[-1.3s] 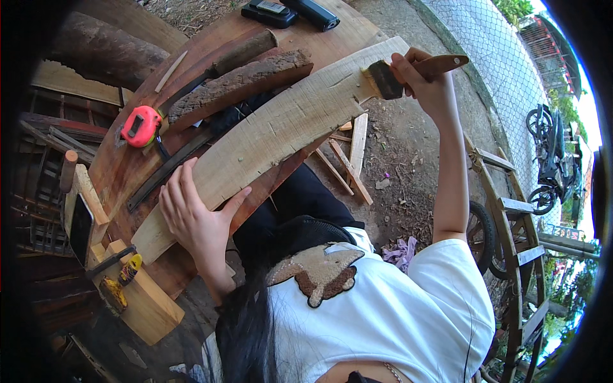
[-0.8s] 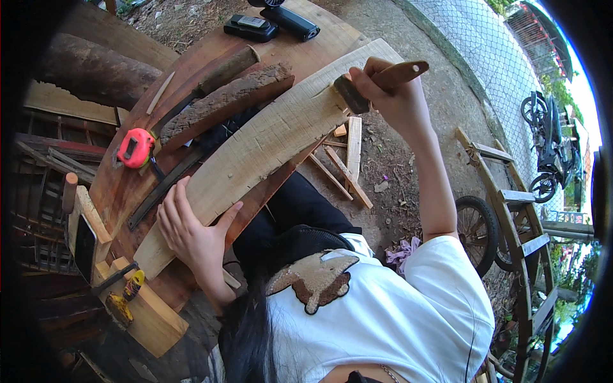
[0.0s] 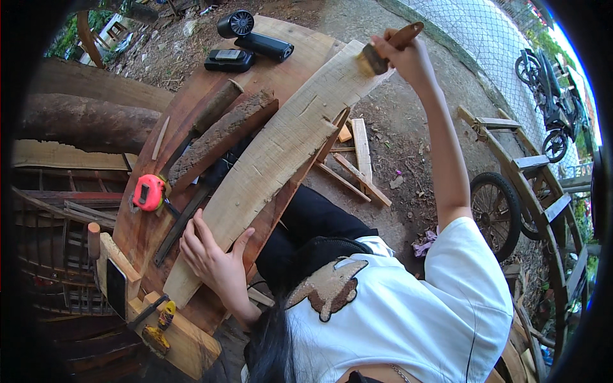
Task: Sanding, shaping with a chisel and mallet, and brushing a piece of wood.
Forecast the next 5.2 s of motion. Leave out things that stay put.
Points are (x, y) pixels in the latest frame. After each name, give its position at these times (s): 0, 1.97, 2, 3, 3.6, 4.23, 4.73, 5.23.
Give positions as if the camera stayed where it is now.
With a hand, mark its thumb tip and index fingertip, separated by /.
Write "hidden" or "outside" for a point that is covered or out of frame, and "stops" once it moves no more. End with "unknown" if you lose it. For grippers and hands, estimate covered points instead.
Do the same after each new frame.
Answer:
wide paintbrush with orange wooden handle: (390, 48) (324, 65) (330, 59) (331, 64) (358, 49) (366, 37) (380, 30) (397, 51)
right hand: (369, 42)/(376, 50) (300, 70)/(314, 72) (309, 61)/(323, 64) (312, 61)/(332, 64) (339, 49)/(348, 54) (349, 37)/(356, 42) (360, 30)/(369, 34) (374, 48)/(378, 44)

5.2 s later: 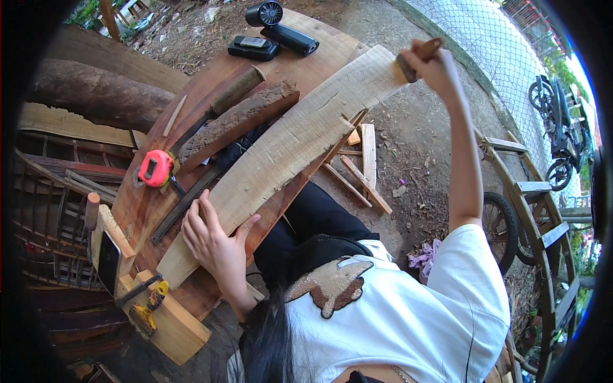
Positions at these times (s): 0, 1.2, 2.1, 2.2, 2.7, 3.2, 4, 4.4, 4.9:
wide paintbrush with orange wooden handle: (418, 59) (367, 76) (427, 57) (437, 55) (405, 57) (362, 72) (401, 41) (401, 35) (399, 35)
right hand: (395, 53)/(400, 50) (343, 78)/(358, 83) (416, 46)/(424, 57) (423, 47)/(430, 51) (387, 52)/(393, 54) (340, 75)/(357, 81) (385, 33)/(394, 39) (383, 31)/(388, 32) (384, 30)/(389, 33)

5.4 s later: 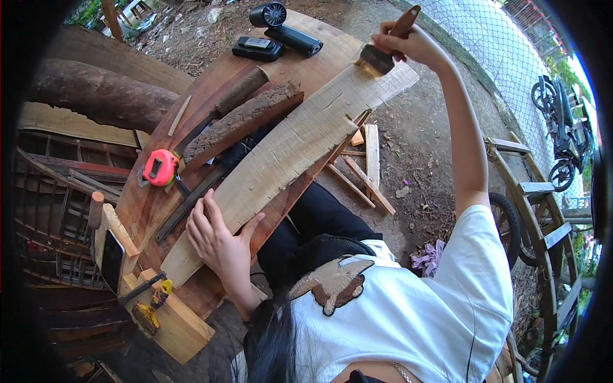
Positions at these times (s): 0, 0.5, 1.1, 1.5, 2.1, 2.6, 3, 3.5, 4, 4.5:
wide paintbrush with orange wooden handle: (388, 45) (362, 79) (311, 99) (270, 159) (197, 192) (165, 241) (214, 221) (214, 238) (187, 272) (145, 308)
left hand: (262, 213)/(209, 190) (262, 213)/(209, 190) (262, 210)/(208, 188) (301, 169)/(263, 134) (214, 189)/(209, 192) (174, 225)/(178, 225) (219, 204)/(213, 205) (227, 212)/(220, 211) (190, 255)/(187, 250) (151, 303)/(132, 287)
right hand: (376, 37)/(382, 40) (340, 81)/(351, 82) (286, 102)/(300, 99) (256, 186)/(272, 140) (363, 110)/(366, 108) (350, 117)/(358, 96) stops

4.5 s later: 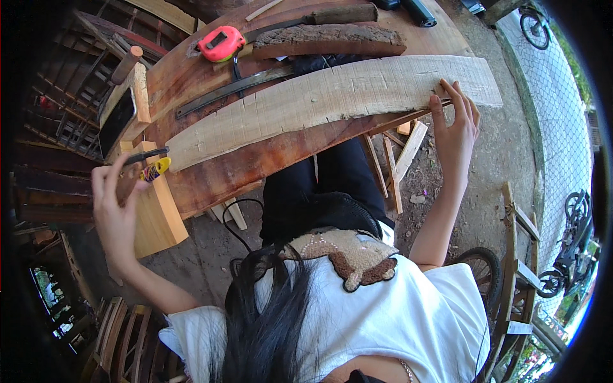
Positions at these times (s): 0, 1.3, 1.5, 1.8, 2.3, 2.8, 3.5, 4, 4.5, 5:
wide paintbrush with orange wooden handle: (126, 182) (138, 145) (136, 147) (128, 155) (111, 155) (109, 186) (131, 157) (190, 127) (200, 105) (159, 141)
worn yellow paintbrush: (146, 175) (147, 123) (143, 126) (134, 132) (119, 143) (121, 157) (130, 193) stops
thin black metal tool: (142, 156) (140, 124) (137, 127) (131, 131) hidden hidden hidden hidden (118, 155) (118, 155)
left hand: (136, 179)/(124, 154) (150, 140)/(130, 134) (148, 144)/(126, 143) (140, 149)/(120, 150) (123, 152)/(113, 167) (100, 153)/(110, 127) (141, 127)/(149, 126) (196, 100)/(214, 95) (219, 92)/(215, 107) (173, 111)/(184, 111)

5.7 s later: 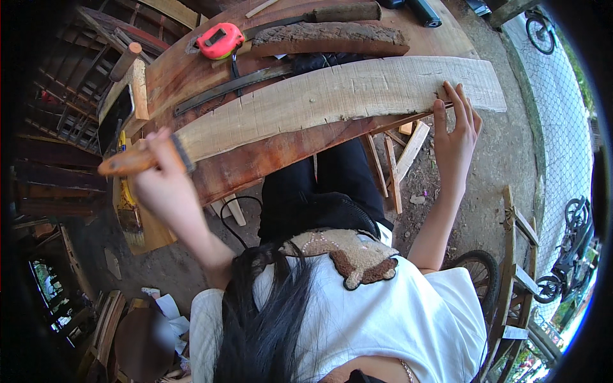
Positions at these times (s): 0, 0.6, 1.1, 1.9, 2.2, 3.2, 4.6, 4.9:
wide paintbrush with orange wooden handle: (148, 158) (145, 158) (210, 117) (165, 136) (308, 56) (196, 131) (135, 163) (169, 134)
left hand: (163, 127)/(176, 123) (153, 129)/(167, 130) (226, 97)/(232, 90) (176, 110)/(192, 111) (333, 51)/(339, 60) (219, 100)/(237, 104) (141, 134)/(159, 139) (176, 108)/(194, 114)

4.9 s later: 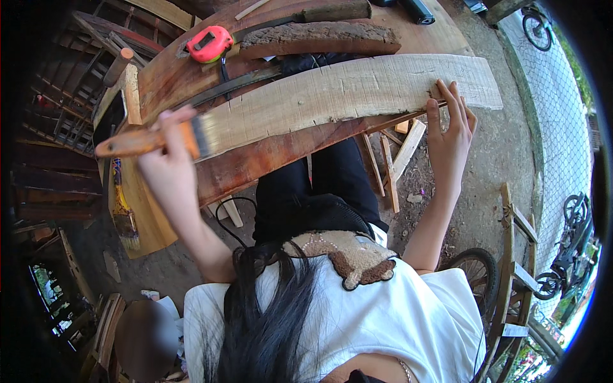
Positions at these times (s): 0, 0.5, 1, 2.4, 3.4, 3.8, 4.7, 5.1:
wide paintbrush with orange wooden handle: (161, 139) (129, 170) (125, 170) (344, 79) (500, 90) (470, 94) (501, 87) (460, 61)
left hand: (167, 113)/(186, 118) (136, 142)/(150, 141) (126, 142)/(140, 138) (383, 75)/(350, 78) (287, 140)/(243, 91) stops
right hand: (428, 100)/(442, 85) (428, 101)/(441, 85) (426, 101)/(439, 84) (354, 131)/(384, 72) (480, 89)/(486, 80) (453, 94)/(457, 80) (484, 81)/(488, 75) (439, 68)/(445, 59)

